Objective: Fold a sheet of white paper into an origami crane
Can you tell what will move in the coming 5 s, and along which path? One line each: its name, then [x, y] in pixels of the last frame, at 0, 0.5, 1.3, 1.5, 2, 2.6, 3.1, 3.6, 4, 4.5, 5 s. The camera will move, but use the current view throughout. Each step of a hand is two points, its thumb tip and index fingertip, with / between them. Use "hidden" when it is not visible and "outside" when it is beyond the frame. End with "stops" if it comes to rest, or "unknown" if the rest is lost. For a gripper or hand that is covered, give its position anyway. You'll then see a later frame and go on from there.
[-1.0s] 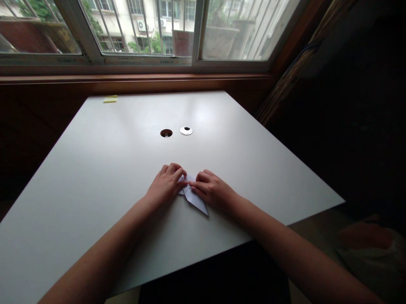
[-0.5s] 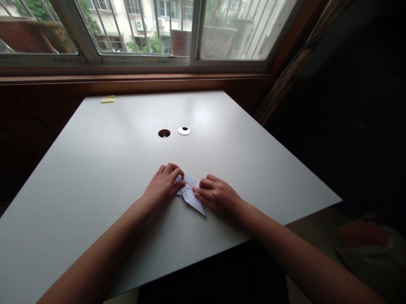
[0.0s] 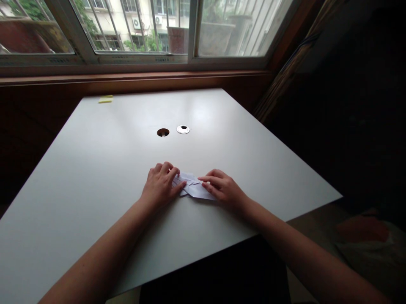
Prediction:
folded white origami paper: [192, 186] [189, 179] [191, 180] [189, 180] stops
left hand: [185, 182]/[178, 176] [183, 182]/[180, 180] [184, 186]/[191, 180] [182, 180]/[184, 174] [179, 181]/[183, 176] [179, 184]/[186, 179] stops
right hand: [205, 186]/[198, 180] [200, 185]/[191, 180] [195, 177]/[188, 170] [193, 179]/[190, 171] [191, 190]/[187, 178] [194, 185]/[187, 181] [192, 182]/[188, 182] [190, 183]/[187, 181] [190, 184]/[187, 182] [194, 183]/[190, 181] [193, 183]/[187, 179]

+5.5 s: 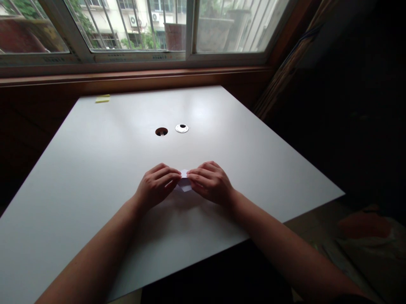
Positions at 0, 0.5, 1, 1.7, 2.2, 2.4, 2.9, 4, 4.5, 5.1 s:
folded white origami paper: [184, 180] [184, 178] [184, 177] [180, 175] [175, 173] [175, 172] [177, 175] [176, 178] stops
left hand: [179, 181]/[183, 180] [175, 179]/[180, 177] [177, 181]/[182, 179] [172, 178]/[176, 175] [168, 175]/[172, 172] [168, 175]/[172, 172] [170, 177]/[174, 174] [180, 187]/[188, 179] [186, 190]/[194, 180] [184, 186]/[193, 181]
right hand: [191, 183]/[187, 180] [195, 180]/[191, 179] [194, 181]/[190, 179] [203, 178]/[199, 177] [209, 172]/[205, 172] [207, 174]/[201, 169] [204, 176]/[199, 173] [198, 177]/[200, 177] [199, 173]/[198, 174] [197, 180]/[198, 179]

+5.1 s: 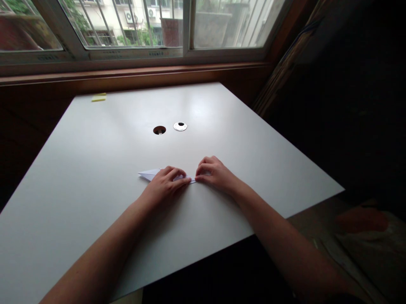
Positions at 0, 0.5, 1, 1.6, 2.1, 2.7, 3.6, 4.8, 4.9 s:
folded white origami paper: [173, 177] [175, 180] [177, 181] [181, 179] stops
left hand: [184, 185]/[192, 180] [178, 180]/[173, 176] [181, 182]/[174, 176] [176, 178]/[177, 175] [174, 174]/[175, 176] [172, 171]/[173, 167] [179, 180]/[186, 173] [177, 180]/[180, 171] [175, 177]/[178, 167]
right hand: [196, 178]/[197, 177] [197, 179]/[198, 178] [190, 180]/[190, 178] [192, 175]/[193, 175] [197, 173]/[196, 173] [197, 172]/[199, 173] [193, 177]/[190, 175] [192, 183]/[186, 178] [192, 182]/[185, 178]

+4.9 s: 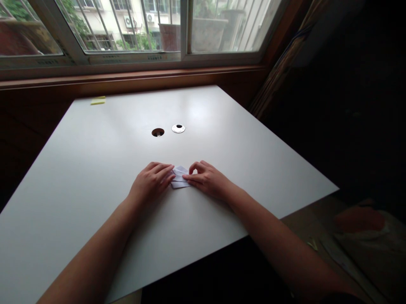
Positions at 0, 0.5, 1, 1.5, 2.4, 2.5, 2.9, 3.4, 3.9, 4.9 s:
folded white origami paper: [180, 177] [178, 179] [181, 180] [182, 183] [184, 179] [184, 179] [188, 180] [183, 177] stops
left hand: [173, 178]/[175, 168] [171, 175]/[167, 173] [177, 179]/[177, 178] [176, 179]/[176, 182] [168, 169]/[170, 169] [169, 170]/[170, 166] [181, 188]/[190, 182] [176, 182]/[182, 178] stops
right hand: [189, 183]/[182, 178] [190, 181]/[183, 175] [188, 177]/[187, 176] [189, 177]/[189, 179] [196, 171]/[195, 174] [195, 171]/[195, 174] [191, 174]/[190, 174] [196, 176]/[194, 176] [194, 179]/[191, 178] [190, 179]/[190, 180]

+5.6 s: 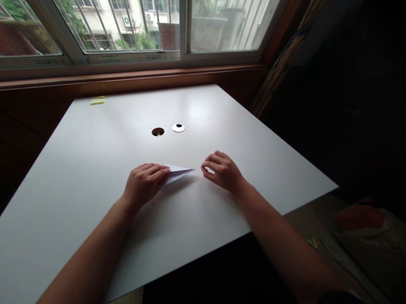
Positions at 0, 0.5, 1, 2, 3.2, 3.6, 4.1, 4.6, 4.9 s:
folded white origami paper: [171, 173] [176, 174] [180, 176] [178, 174] [182, 155] [171, 168] [170, 167] [165, 164] [175, 169]
left hand: [167, 175]/[172, 173] [171, 176]/[175, 174] [174, 179]/[180, 175] [170, 178]/[173, 174] [176, 172]/[174, 167] [171, 169]/[171, 164] [173, 169]/[171, 163] [168, 165]/[148, 148] [176, 173]/[155, 150]
right hand: [204, 168]/[202, 171] [196, 176]/[193, 172] [194, 175]/[191, 174] [196, 173]/[192, 171] [196, 164]/[194, 167] [188, 178]/[188, 183] [187, 182]/[188, 185] [189, 176]/[188, 177] [193, 175]/[188, 165]

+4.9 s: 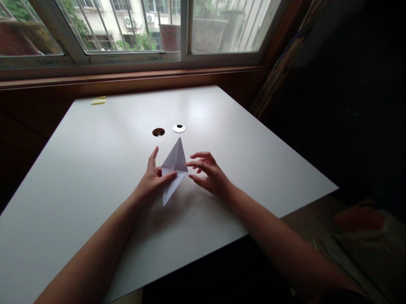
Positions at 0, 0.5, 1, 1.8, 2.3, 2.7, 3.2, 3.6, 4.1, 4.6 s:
folded white origami paper: [174, 170] [181, 174] [182, 177] [184, 166] [184, 166] [181, 172] [181, 172] [181, 172] [186, 176] [186, 178]
left hand: [176, 174]/[156, 151] [180, 180]/[169, 155] [180, 181]/[172, 156] [164, 164]/[165, 164] [165, 164]/[165, 167] [171, 168]/[172, 173] [173, 169]/[173, 167] [168, 166]/[170, 163] [166, 170]/[169, 168] [176, 180]/[180, 177]
right hand: [192, 176]/[188, 166] [194, 177]/[183, 169] [196, 170]/[190, 168] [197, 168]/[194, 158] [201, 163]/[197, 155] [192, 173]/[183, 170] [189, 179]/[182, 170] [190, 179]/[182, 172] [191, 175]/[187, 175] [192, 180]/[190, 180]

